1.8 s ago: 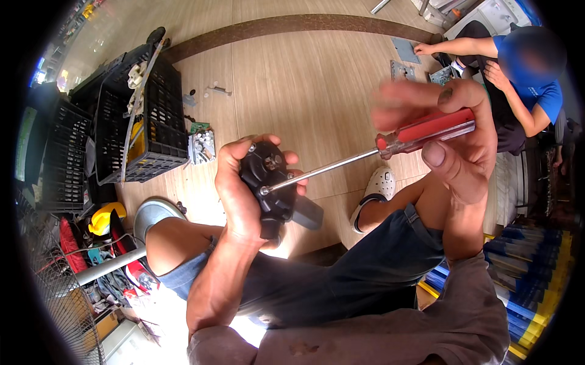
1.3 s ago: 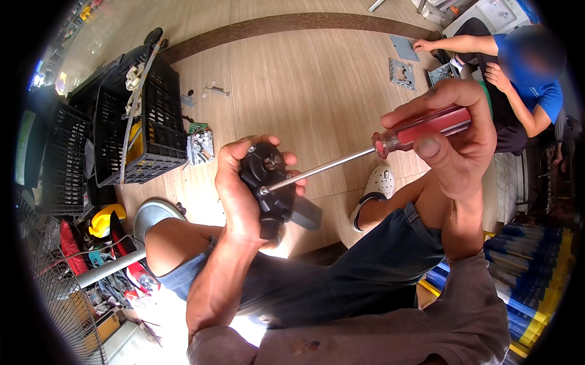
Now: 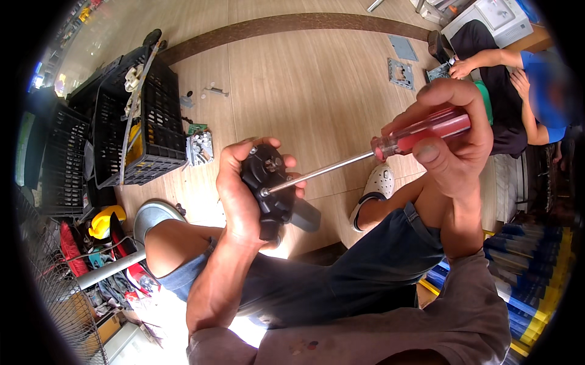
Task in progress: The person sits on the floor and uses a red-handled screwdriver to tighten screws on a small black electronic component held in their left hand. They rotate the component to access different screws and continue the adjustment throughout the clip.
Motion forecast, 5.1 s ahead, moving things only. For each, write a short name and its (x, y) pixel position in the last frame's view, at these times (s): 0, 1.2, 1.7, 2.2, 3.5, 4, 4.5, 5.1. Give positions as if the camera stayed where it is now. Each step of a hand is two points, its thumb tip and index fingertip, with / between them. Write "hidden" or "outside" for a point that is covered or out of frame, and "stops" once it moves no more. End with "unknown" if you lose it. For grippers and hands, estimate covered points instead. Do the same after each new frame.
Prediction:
right hand: (421, 166)/(425, 93) (424, 150)/(428, 86) (426, 154)/(431, 87) (410, 161)/(419, 93) (418, 164)/(428, 99) (406, 168)/(421, 99) (415, 161)/(419, 100) (397, 152)/(413, 92)

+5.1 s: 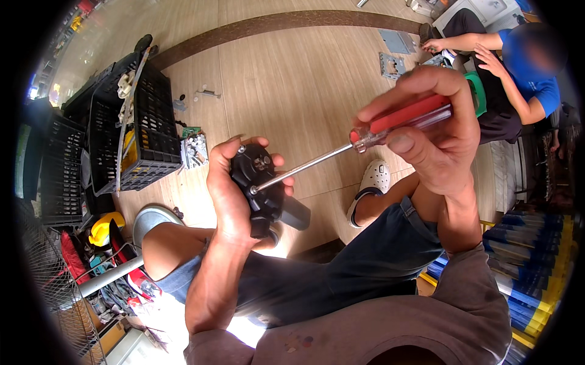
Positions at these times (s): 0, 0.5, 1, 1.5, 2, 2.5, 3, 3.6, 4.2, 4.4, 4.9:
red-handled screwdriver: (360, 141) (360, 145) (393, 101) (373, 110) (371, 111) (371, 113) (372, 113) (359, 112) (367, 111) (358, 106) (348, 103)
black electronic component: (260, 188) (259, 186) (264, 186) (263, 189) (262, 189) (262, 188) (262, 188) (260, 189) (253, 181) (253, 179) (256, 177)
right hand: (385, 144)/(399, 81) (393, 156)/(416, 115) (440, 109)/(447, 56) (414, 116)/(429, 68) (412, 123)/(428, 73) (413, 123)/(430, 75) (413, 122)/(429, 73) (385, 105)/(409, 57) (370, 124)/(385, 80) (364, 115)/(376, 83) (357, 108)/(363, 81)

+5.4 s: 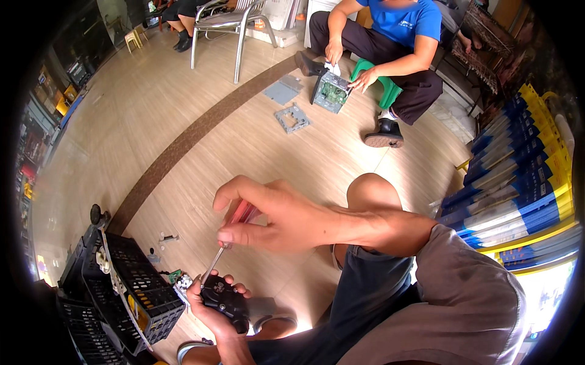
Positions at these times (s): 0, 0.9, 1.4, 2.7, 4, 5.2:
red-handled screwdriver: (225, 243) (219, 251) (226, 248) (241, 245) (254, 236) (252, 241)
black electronic component: (226, 302) (229, 304) (238, 299) (234, 298) (235, 306) (239, 307)
left hand: (192, 279)/(213, 274) (196, 285)/(216, 278) (205, 278)/(225, 272) (200, 277)/(220, 268) (199, 279)/(220, 272) (205, 280)/(230, 273)
right hand: (236, 231)/(222, 209) (230, 246)/(213, 217) (239, 242)/(227, 218) (258, 236)/(257, 216) (253, 214)/(260, 202) (258, 209)/(244, 196)

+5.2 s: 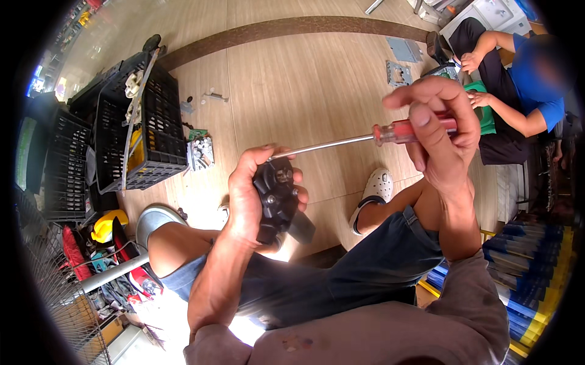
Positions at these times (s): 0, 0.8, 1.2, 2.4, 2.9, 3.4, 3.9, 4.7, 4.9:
red-handled screwdriver: (380, 136) (382, 129) (380, 132) (382, 129) (400, 142) (385, 149) (385, 146) (375, 147) (377, 151)
black electronic component: (277, 198) (279, 197) (276, 197) (277, 197) (265, 188) stops
left hand: (265, 145)/(292, 156) (266, 144)/(295, 156) (263, 145)/(293, 156) (261, 146)/(294, 155) (238, 140)/(280, 142) (234, 141)/(277, 141) (232, 141)/(276, 140) (231, 142)/(272, 141) (231, 142)/(271, 143)
right hand: (420, 112)/(410, 91) (435, 110)/(423, 84) (433, 115)/(424, 92) (423, 119)/(431, 75) (437, 125)/(444, 84) (423, 131)/(427, 96) (422, 128)/(426, 101) (397, 126)/(410, 91) (399, 128)/(409, 111)

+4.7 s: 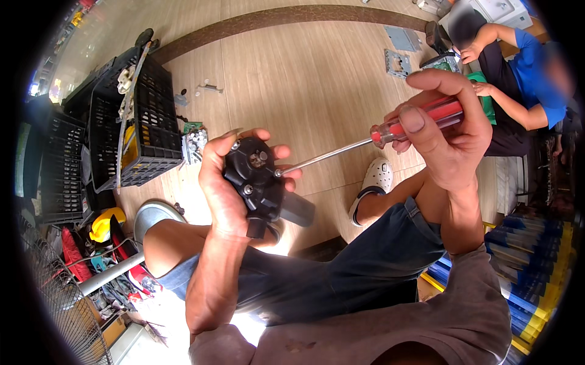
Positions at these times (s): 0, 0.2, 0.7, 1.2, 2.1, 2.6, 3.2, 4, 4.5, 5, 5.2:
red-handled screwdriver: (378, 137) (380, 142) (376, 140) (382, 142) (383, 143) (386, 142) (388, 146) (391, 150) stops
right hand: (402, 115)/(415, 77) (404, 116)/(415, 98) (403, 113)/(412, 98) (408, 119)/(418, 96) (423, 143)/(424, 91) (430, 120)/(412, 91) (441, 129)/(425, 100) (438, 137)/(435, 91) (439, 145)/(432, 103) (440, 151)/(446, 92) (432, 152)/(436, 92)

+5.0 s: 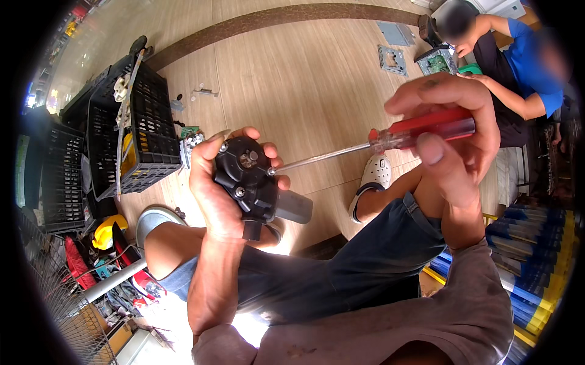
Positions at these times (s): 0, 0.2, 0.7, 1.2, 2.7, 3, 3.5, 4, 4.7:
red-handled screwdriver: (378, 141) (378, 143) (375, 141) (396, 135) (361, 163) (369, 156) (363, 149) (369, 155) (369, 157)
right hand: (427, 144)/(431, 83) (418, 145)/(421, 84) (415, 143)/(421, 77) (451, 113)/(451, 74) (411, 151)/(413, 93) (411, 113)/(400, 96) (437, 131)/(417, 88) (436, 126)/(411, 93) (447, 150)/(431, 100)

